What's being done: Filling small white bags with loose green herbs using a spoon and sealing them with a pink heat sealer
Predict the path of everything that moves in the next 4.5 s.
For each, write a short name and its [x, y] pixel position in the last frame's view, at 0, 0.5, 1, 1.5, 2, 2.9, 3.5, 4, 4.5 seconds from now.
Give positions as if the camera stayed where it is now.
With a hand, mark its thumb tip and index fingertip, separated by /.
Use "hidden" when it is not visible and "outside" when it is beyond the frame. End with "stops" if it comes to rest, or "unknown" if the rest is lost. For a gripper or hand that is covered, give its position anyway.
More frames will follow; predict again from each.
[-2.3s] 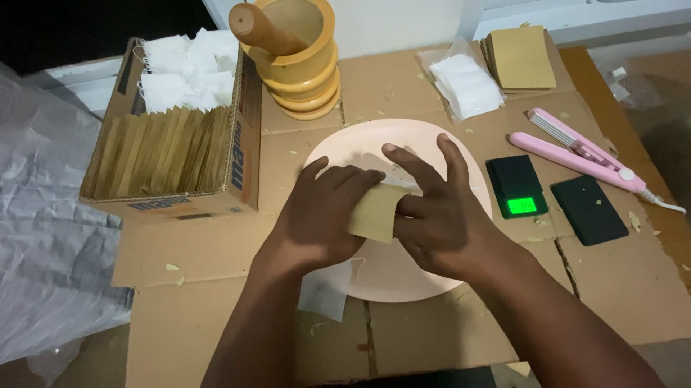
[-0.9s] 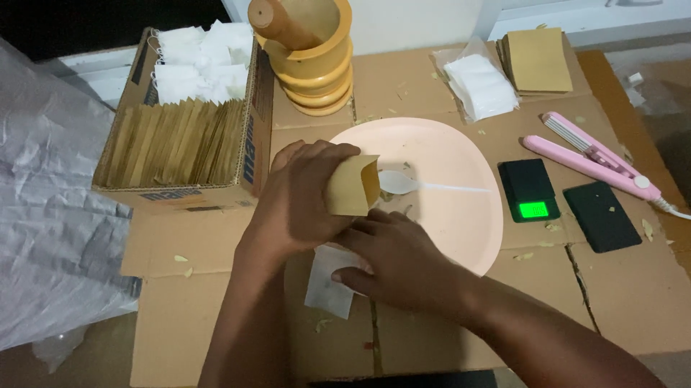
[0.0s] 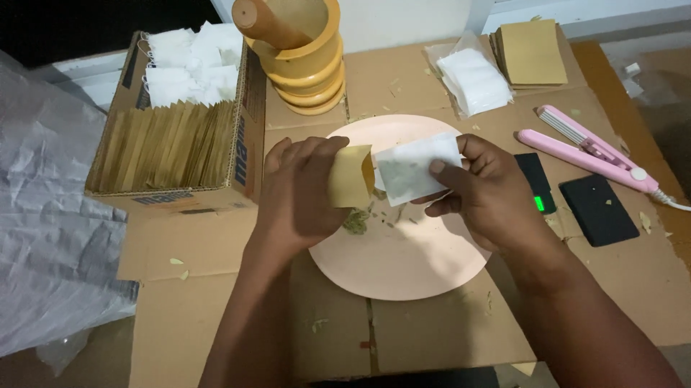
brown paper envelope: [345, 178] [349, 178] [356, 178] [360, 177] [366, 180] [371, 182] [375, 185] [381, 188] [391, 195]
small white herb-filled bag: [419, 168] [414, 169] [412, 168] [410, 170] [405, 175] [403, 182] [406, 182] [410, 177] [419, 182]
left hand: [344, 203]/[345, 141] [349, 207]/[347, 141] [352, 210]/[350, 141] [357, 200]/[353, 137] [362, 207]/[359, 143] [368, 210]/[363, 147] [368, 206]/[367, 148] [377, 209]/[376, 152] [377, 220]/[388, 156]
right hand: [431, 164]/[427, 157] [424, 167]/[421, 158] [425, 166]/[422, 160] [420, 167]/[417, 157] [410, 181]/[414, 177] [416, 181]/[413, 178] [411, 187]/[414, 179] [406, 188]/[415, 186] [400, 191]/[406, 181]

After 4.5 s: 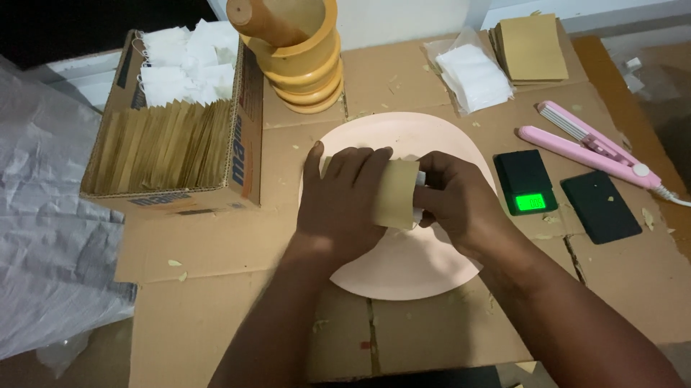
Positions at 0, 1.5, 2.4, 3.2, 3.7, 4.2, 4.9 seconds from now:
brown paper envelope: [391, 194] [404, 205] [399, 205] [378, 208] [381, 217] [385, 198] [388, 200]
left hand: [377, 219]/[387, 154] [395, 224]/[407, 168] [390, 227]/[402, 166] [367, 233]/[405, 166] [371, 237]/[408, 178] [350, 215]/[387, 175] [352, 215]/[388, 175]
right hand: [399, 190]/[405, 180] [396, 209]/[396, 191] [396, 214]/[395, 184] [398, 204]/[385, 216] [401, 201]/[397, 224] [411, 201]/[411, 218] [426, 213]/[403, 212]

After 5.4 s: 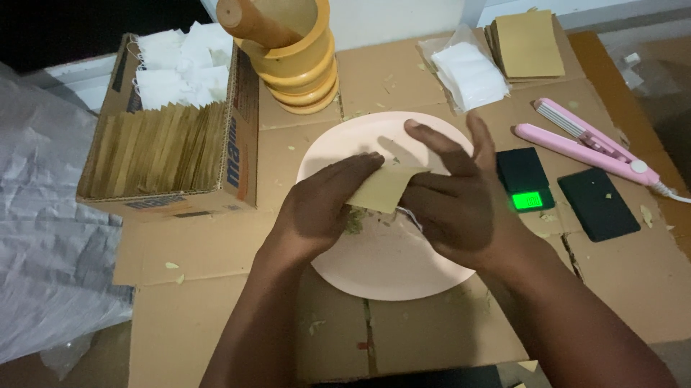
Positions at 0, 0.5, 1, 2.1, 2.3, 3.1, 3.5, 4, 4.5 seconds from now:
left hand: [347, 196]/[376, 160] [339, 197]/[369, 150] [332, 202]/[373, 155] [337, 205]/[377, 159] [340, 204]/[381, 161] [346, 204]/[379, 162] [344, 205]/[380, 163] [348, 205]/[384, 164] [342, 206]/[389, 170]
right hand: [405, 197]/[409, 205] [425, 232]/[416, 203] [412, 198]/[417, 208] [428, 173]/[421, 190] [431, 172]/[420, 185] [446, 182]/[414, 192] [441, 186]/[405, 195] [453, 189]/[406, 199] [415, 183]/[400, 192]

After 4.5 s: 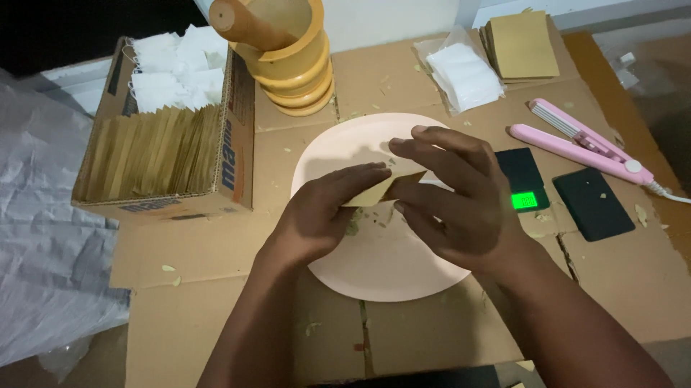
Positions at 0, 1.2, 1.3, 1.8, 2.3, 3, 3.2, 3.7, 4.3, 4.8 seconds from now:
brown paper envelope: [369, 194] [368, 218] [369, 221] [357, 198] [353, 190] [357, 187] [351, 181] [353, 187] [362, 191] [363, 192]
pink heat sealer: [581, 143] [581, 143] [581, 143] [581, 143] [578, 134] [563, 115] [451, 141] [390, 166] stops
left hand: [337, 207]/[383, 172] [373, 216]/[373, 159] [369, 212]/[373, 174] [347, 187]/[344, 180] [343, 176]/[339, 165] [348, 176]/[342, 166] [339, 171]/[333, 164] [343, 174]/[340, 166] [350, 178]/[347, 172] [351, 181]/[347, 175]
right hand: [408, 185]/[393, 194] [404, 208]/[396, 222] [407, 206]/[397, 221] [503, 136]/[497, 101] [561, 165]/[574, 156] [538, 152]/[535, 92] [448, 174]/[435, 113] [403, 189]/[398, 144] [407, 188]/[402, 147] [409, 190]/[405, 148]

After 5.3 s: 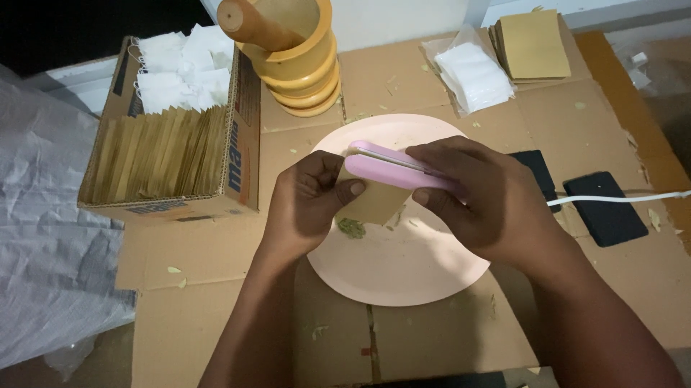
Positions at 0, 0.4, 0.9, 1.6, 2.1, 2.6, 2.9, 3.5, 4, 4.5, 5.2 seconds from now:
left hand: [360, 183]/[355, 180] [361, 184]/[356, 181] [365, 185]/[358, 180] [365, 187]/[363, 179] [371, 193]/[368, 180] [378, 204]/[384, 182] [373, 203]/[382, 188] stops

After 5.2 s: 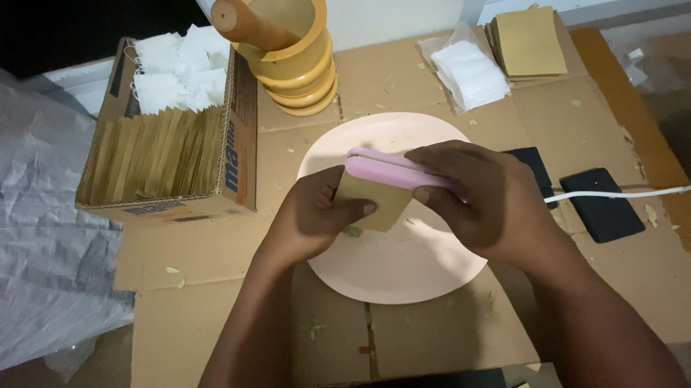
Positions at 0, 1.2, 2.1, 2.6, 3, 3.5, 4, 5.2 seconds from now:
brown paper envelope: [373, 197] [367, 210] [368, 211] [369, 212] [369, 212] [371, 201] [379, 185] [427, 140]
pink heat sealer: [410, 174] [402, 184] [403, 185] [404, 184] [404, 184] [412, 177] [430, 160] [474, 141]
left hand: [370, 202]/[379, 190] [358, 181]/[365, 166] [360, 183]/[365, 168] [363, 184]/[365, 167] [363, 182]/[366, 168] [366, 189]/[371, 164] [369, 186]/[373, 173] [335, 188]/[366, 171]
right hand: [421, 191]/[416, 155] [405, 198]/[401, 163] [405, 196]/[403, 180] [406, 198]/[403, 175] [404, 196]/[406, 183] [414, 186]/[433, 194] [428, 163]/[426, 176] [483, 124]/[489, 168]

